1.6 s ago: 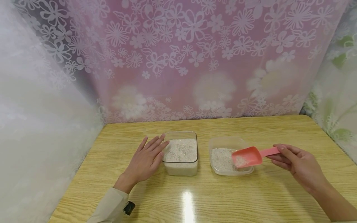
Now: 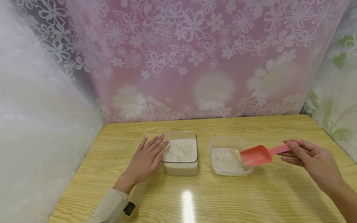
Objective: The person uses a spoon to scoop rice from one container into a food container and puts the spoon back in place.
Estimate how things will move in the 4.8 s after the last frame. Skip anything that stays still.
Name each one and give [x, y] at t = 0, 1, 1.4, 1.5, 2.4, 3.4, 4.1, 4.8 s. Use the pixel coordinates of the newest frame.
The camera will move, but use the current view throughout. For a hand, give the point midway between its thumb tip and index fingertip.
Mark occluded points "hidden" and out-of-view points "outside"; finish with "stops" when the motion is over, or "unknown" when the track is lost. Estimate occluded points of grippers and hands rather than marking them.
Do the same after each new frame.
pink plastic scoop: [263, 154] [253, 141] [231, 135] [225, 136] [190, 148] [183, 152] [185, 149] [191, 146]
right hand: [289, 144] [281, 134] [258, 128] [252, 127] [208, 136] [200, 142] [207, 141] [215, 138]

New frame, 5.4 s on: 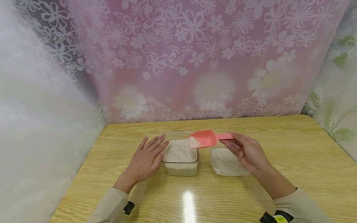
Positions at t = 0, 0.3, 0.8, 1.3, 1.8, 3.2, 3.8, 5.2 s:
pink plastic scoop: [209, 138] [227, 138] [252, 142] [260, 143] [260, 142] [257, 140] [260, 141] [260, 147]
right hand: [234, 133] [252, 135] [278, 140] [286, 142] [288, 140] [284, 135] [288, 134] [286, 138]

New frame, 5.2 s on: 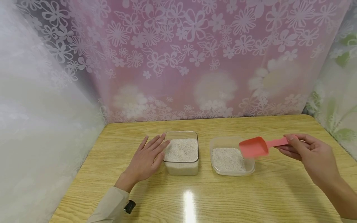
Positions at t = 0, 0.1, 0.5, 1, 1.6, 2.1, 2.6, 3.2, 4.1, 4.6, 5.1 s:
pink plastic scoop: [261, 146] [257, 143] [234, 136] [205, 140] [188, 152] [183, 152] [183, 150] [188, 149] [218, 138] [253, 143] [268, 149]
right hand: [287, 137] [285, 135] [262, 127] [227, 128] [204, 140] [202, 143] [204, 142] [211, 142] [243, 135] [279, 141] [294, 145]

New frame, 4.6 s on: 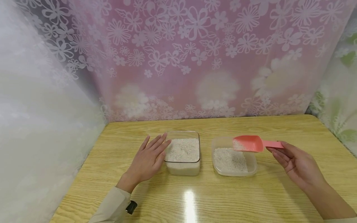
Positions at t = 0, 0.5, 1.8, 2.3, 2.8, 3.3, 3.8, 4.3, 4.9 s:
pink plastic scoop: [255, 144] [271, 150] [273, 154] [270, 157] [267, 159] [267, 156] [263, 146] [245, 141] [219, 141]
right hand: [282, 142] [298, 147] [303, 148] [299, 149] [293, 148] [297, 146] [294, 139] [274, 135] [245, 133]

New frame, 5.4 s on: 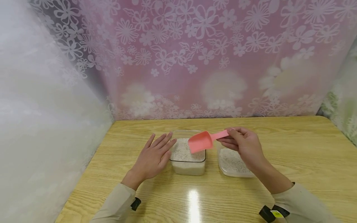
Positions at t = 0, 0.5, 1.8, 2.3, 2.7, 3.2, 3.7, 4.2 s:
pink plastic scoop: [206, 140] [196, 144] [190, 150] [190, 149] [193, 147] [207, 142] [230, 141] [258, 149]
right hand: [229, 130] [215, 133] [209, 139] [212, 138] [216, 138] [231, 135] [256, 137] [285, 147]

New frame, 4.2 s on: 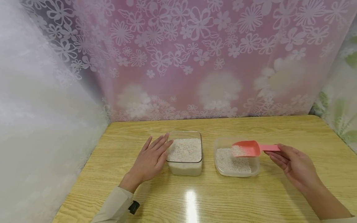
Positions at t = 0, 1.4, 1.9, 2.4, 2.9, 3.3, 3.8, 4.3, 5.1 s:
pink plastic scoop: [253, 149] [251, 154] [253, 156] [260, 152] [258, 149] [252, 139] [222, 137] [198, 144] [185, 153]
right hand: [279, 146] [277, 148] [279, 149] [285, 146] [286, 143] [283, 135] [250, 130] [220, 133] [202, 143]

